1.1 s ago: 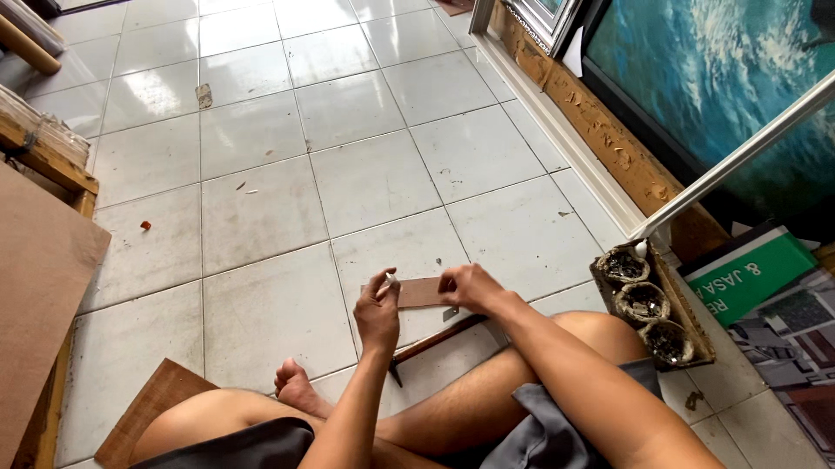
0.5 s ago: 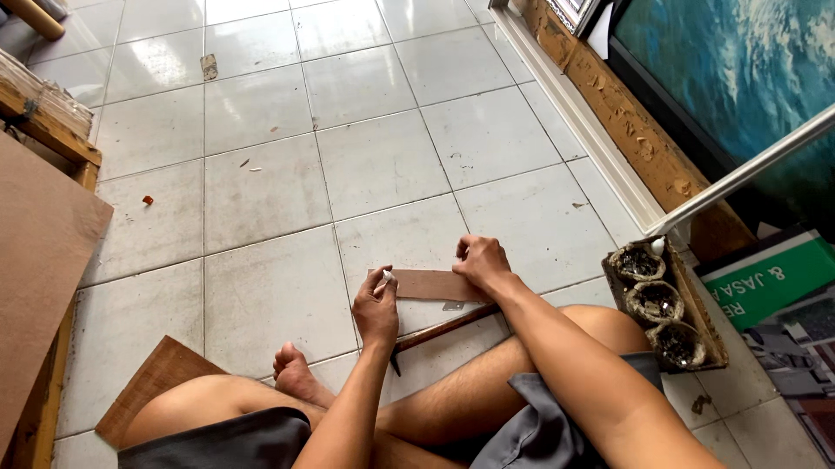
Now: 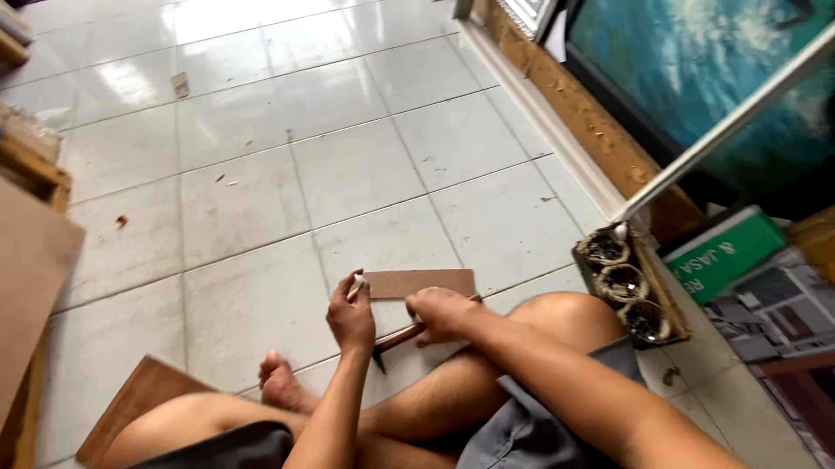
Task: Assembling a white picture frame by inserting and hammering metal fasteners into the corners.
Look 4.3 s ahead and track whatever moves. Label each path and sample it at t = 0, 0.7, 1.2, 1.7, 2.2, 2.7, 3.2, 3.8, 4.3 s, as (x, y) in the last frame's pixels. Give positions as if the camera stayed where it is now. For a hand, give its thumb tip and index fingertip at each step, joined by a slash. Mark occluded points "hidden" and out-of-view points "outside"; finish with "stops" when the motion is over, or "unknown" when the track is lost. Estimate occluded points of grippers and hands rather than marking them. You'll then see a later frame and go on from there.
flat brown wooden strip: (417, 283) (417, 283) (417, 283) (417, 283) (417, 283) (433, 239) (569, 196) (666, 291) (761, 353)
wooden-handled hammer: (415, 331) (651, 273) (680, 281) (657, 279) (673, 309) (681, 311) (681, 311) (681, 311) hidden
small white glue bottle: (356, 284) (578, 234) (602, 227) (624, 220) hidden hidden hidden hidden hidden
small flat metal blade: (432, 299) (432, 299) (432, 299) (432, 299) (432, 299) (435, 301) (542, 252) hidden hidden
left hand: (366, 284)/(361, 271) (583, 241)/(588, 223) (642, 244)/(647, 234) (617, 232)/(615, 212) (594, 271)/(592, 253) (444, 310)/(442, 290) (566, 254)/(562, 250) (630, 317)/(624, 310) (690, 384)/(688, 374)
right hand: (418, 344)/(417, 318) (629, 247)/(629, 268) (673, 267)/(674, 296) (657, 269)/(660, 263) (648, 289)/(660, 262) (441, 259)/(454, 222) (594, 220)/(594, 208) (648, 315)/(676, 268) (760, 360)/(769, 322)

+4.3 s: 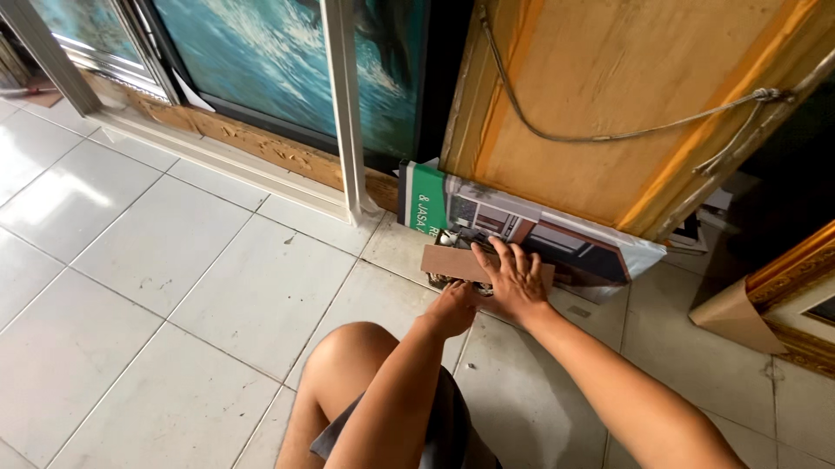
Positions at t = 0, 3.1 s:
flat brown wooden strip: (483, 267) (465, 293)
left hand: (478, 308)/(475, 300) outside
right hand: (485, 273)/(469, 245) (278, 349)/(301, 341)

